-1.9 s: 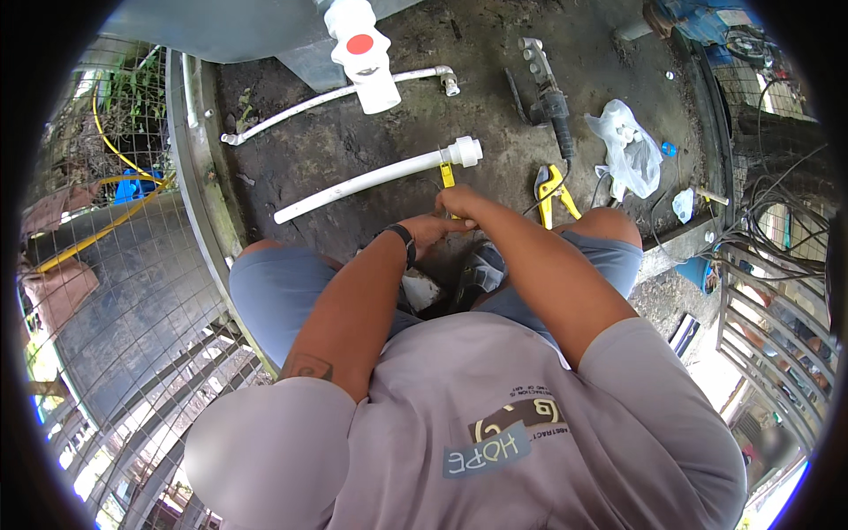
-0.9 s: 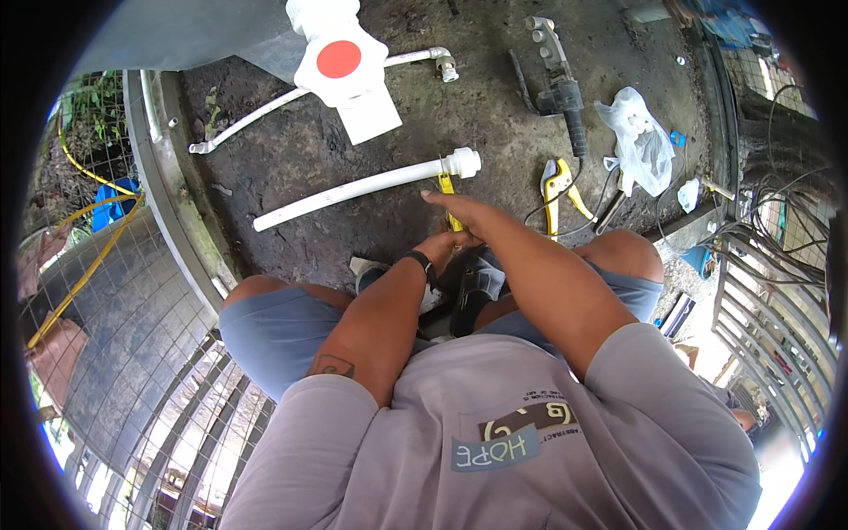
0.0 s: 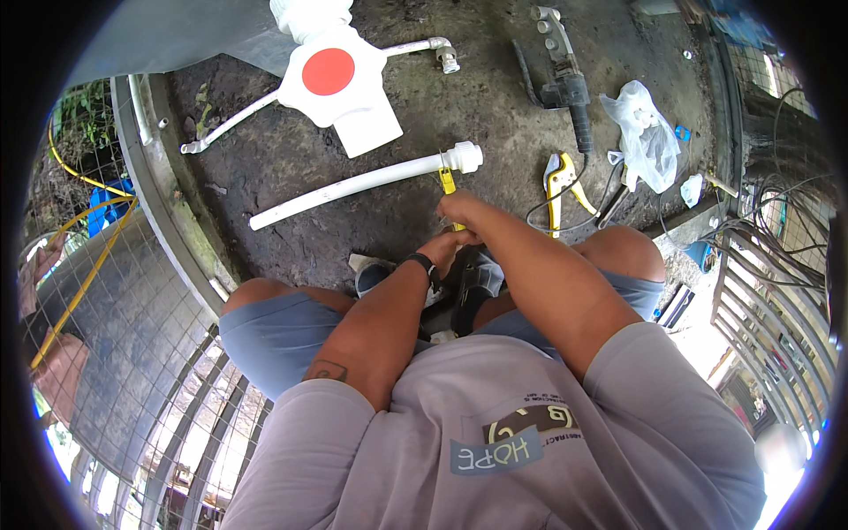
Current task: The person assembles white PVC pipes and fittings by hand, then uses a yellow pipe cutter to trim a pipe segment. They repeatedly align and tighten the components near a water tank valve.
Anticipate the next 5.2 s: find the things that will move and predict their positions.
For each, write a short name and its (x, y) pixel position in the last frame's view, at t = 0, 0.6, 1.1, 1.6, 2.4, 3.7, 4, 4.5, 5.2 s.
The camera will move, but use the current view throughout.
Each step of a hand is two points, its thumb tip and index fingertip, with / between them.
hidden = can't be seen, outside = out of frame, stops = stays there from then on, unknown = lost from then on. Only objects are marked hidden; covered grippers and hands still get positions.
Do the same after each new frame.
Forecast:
white PVC pipe with union fitting: (367, 182) (365, 186) (363, 179) (341, 192) (400, 185) (420, 176) (424, 181) (414, 170) (413, 178)
small yellow pipe cutter: (449, 187) (448, 191) (446, 180) (457, 184) (460, 205) (470, 204) (472, 210) (467, 200) (461, 209)
left hand: (477, 239)/(484, 231) (476, 241)/(481, 241) (478, 232)/(484, 229) (399, 193)/(387, 164) (384, 205)/(386, 191) (413, 204)/(398, 200) (413, 208)/(400, 202) (406, 198)/(393, 190) (410, 210)/(392, 206)
right hand: (440, 209)/(446, 208) (442, 209)/(446, 212) (436, 204)/(443, 207) (441, 206)/(449, 210) (449, 237)/(463, 225) (472, 231)/(475, 201) (474, 236)/(479, 213) (458, 229)/(472, 208) (458, 238)/(472, 219)

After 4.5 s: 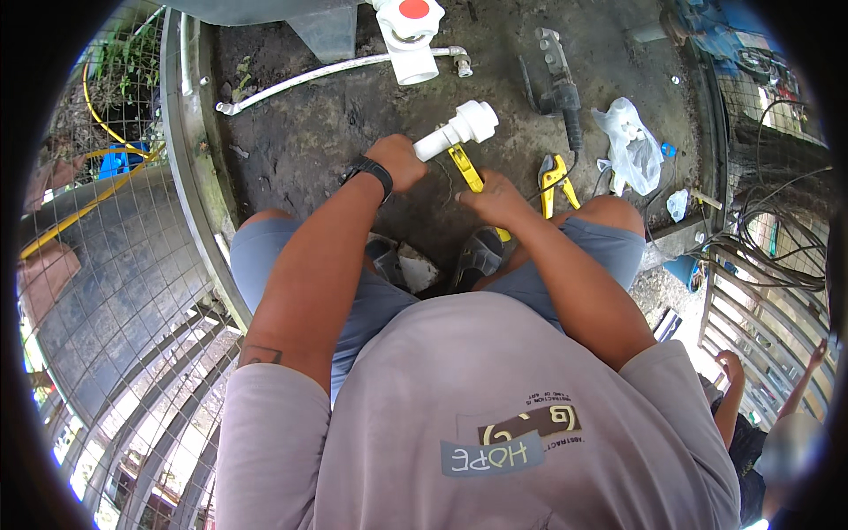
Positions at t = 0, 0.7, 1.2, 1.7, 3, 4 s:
white PVC pipe with union fitting: (428, 147) (426, 153) (426, 154) (420, 155) (375, 149) (377, 146)
small yellow pipe cutter: (472, 176) (466, 183) (464, 185) (459, 183) (449, 169) (450, 166)
left hand: (419, 168)/(407, 164) (421, 179)/(405, 178) (419, 182)/(406, 181) (415, 177)/(402, 167) (462, 211)/(462, 219) (466, 204)/(463, 215)
right hand: (462, 198)/(474, 186) (461, 206)/(474, 196) (461, 211)/(468, 196) (454, 211)/(457, 212) (430, 182)/(437, 190) (430, 180)/(439, 190)

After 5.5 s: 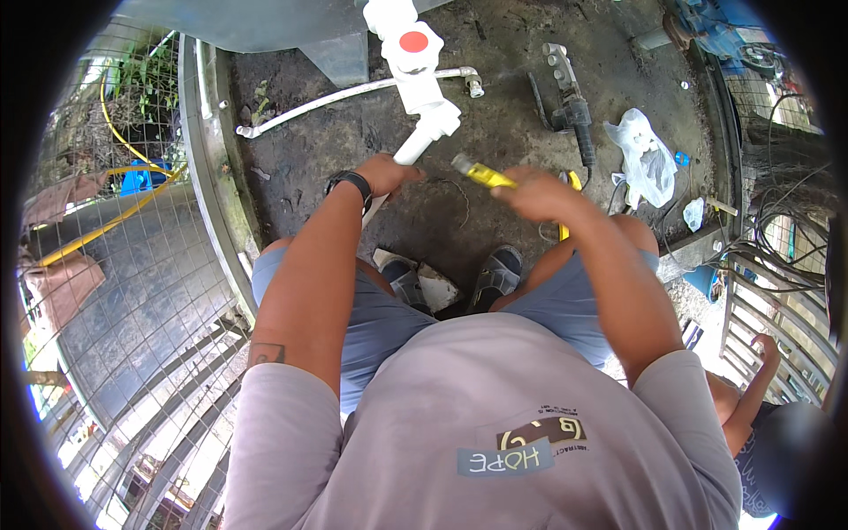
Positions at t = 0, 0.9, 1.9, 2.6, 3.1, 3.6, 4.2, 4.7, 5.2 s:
white PVC pipe with union fitting: (409, 151) (408, 181) (412, 186) (447, 188) (455, 200) (420, 156) (341, 199) (349, 200) (349, 202)
small yellow pipe cutter: (488, 176) (599, 193) stops
large yellow pipe cutter: (570, 182) (570, 182) (688, 193) (568, 145) (574, 153) (514, 207) (419, 229) stops
left hand: (422, 178)/(399, 188) (412, 190)/(386, 199) (423, 198)/(392, 196) (454, 215)/(450, 184) (466, 224)/(462, 204) (430, 174)/(402, 148) (355, 213)/(339, 214) (365, 213)/(354, 193) (366, 217)/(354, 197)
right hand: (495, 193)/(502, 185) (605, 203)/(608, 197) (676, 201)/(683, 185) (536, 176)/(531, 180) (553, 204)/(520, 159) (488, 245)/(481, 217) (436, 282)/(403, 201) stops

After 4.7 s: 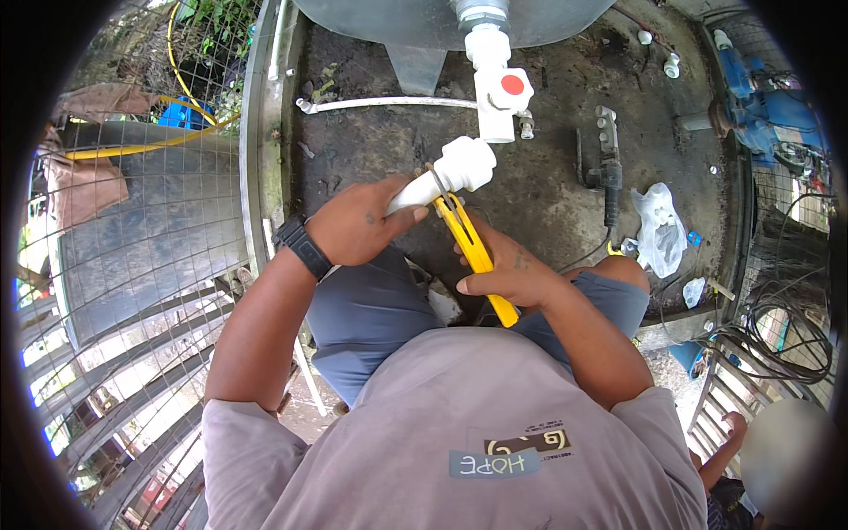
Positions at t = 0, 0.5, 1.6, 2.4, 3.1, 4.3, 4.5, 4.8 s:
white PVC pipe with union fitting: (408, 197) (407, 200) (414, 200) (419, 191) (426, 199) (428, 195) (423, 192) (420, 194)
left hand: (422, 213)/(412, 194) (422, 217)/(411, 197) (425, 221)/(410, 198) (461, 202)/(439, 194) (463, 215)/(442, 195) (471, 210)/(446, 181) (467, 203)/(442, 186) (458, 201)/(434, 169)
right hand: (462, 289)/(454, 211) (462, 291)/(456, 213) (468, 277)/(460, 224) (468, 280)/(464, 207) (460, 283)/(469, 235) (464, 276)/(478, 242) stops

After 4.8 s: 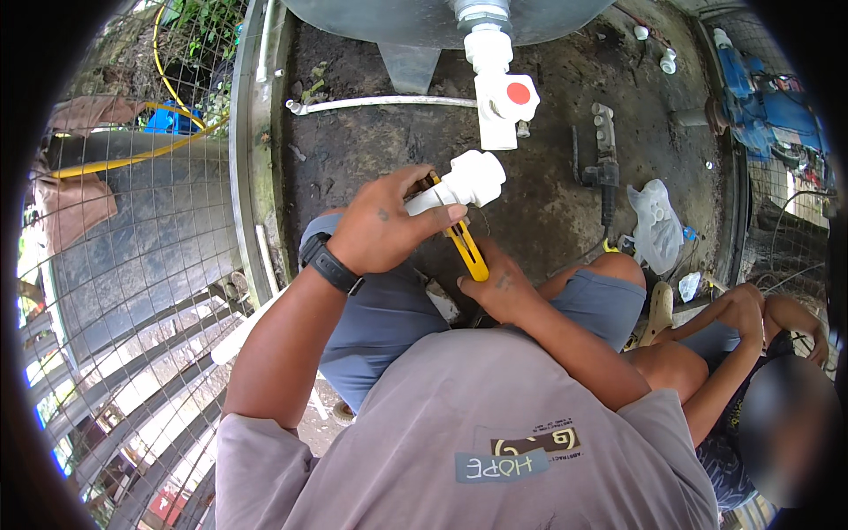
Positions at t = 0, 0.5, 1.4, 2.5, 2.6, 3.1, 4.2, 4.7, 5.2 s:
left hand: (460, 212)/(433, 176) (457, 211)/(435, 190) (463, 221)/(432, 171) (431, 228)/(425, 207) (433, 234)/(426, 212) (444, 232)/(428, 202) (460, 219)/(443, 175) (412, 231)/(400, 217) (401, 233)/(399, 217)
right hand: (461, 283)/(474, 249) (462, 289)/(472, 241) (472, 281)/(479, 255) (467, 274)/(474, 250) (467, 276)/(474, 255) (470, 276)/(476, 256) (459, 293)/(469, 240) (461, 294)/(461, 250) (459, 286)/(455, 228)

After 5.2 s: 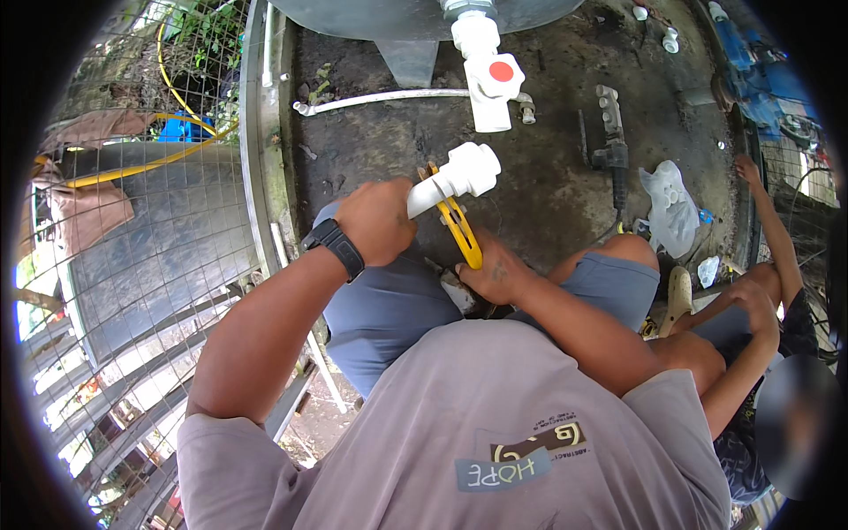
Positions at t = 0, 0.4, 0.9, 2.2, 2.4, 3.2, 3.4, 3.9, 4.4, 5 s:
white PVC pipe with union fitting: (419, 199) (414, 209) (421, 206) (422, 165) (432, 176) (432, 183) stops
large yellow pipe cutter: (460, 231) (460, 238) (466, 239) (496, 198) (500, 200) (500, 214) stops
left hand: (405, 222)/(403, 207) (412, 234)/(408, 220) (416, 226)/(409, 213) (510, 255)/(505, 250) (515, 252)/(512, 253) (507, 266)/(503, 271) stops
right hand: (466, 272)/(460, 215) (457, 278)/(459, 222) (453, 279)/(460, 229) (475, 221)/(475, 227) (482, 218)/(485, 226) (477, 231)/(487, 237) (485, 237)/(488, 241) stops

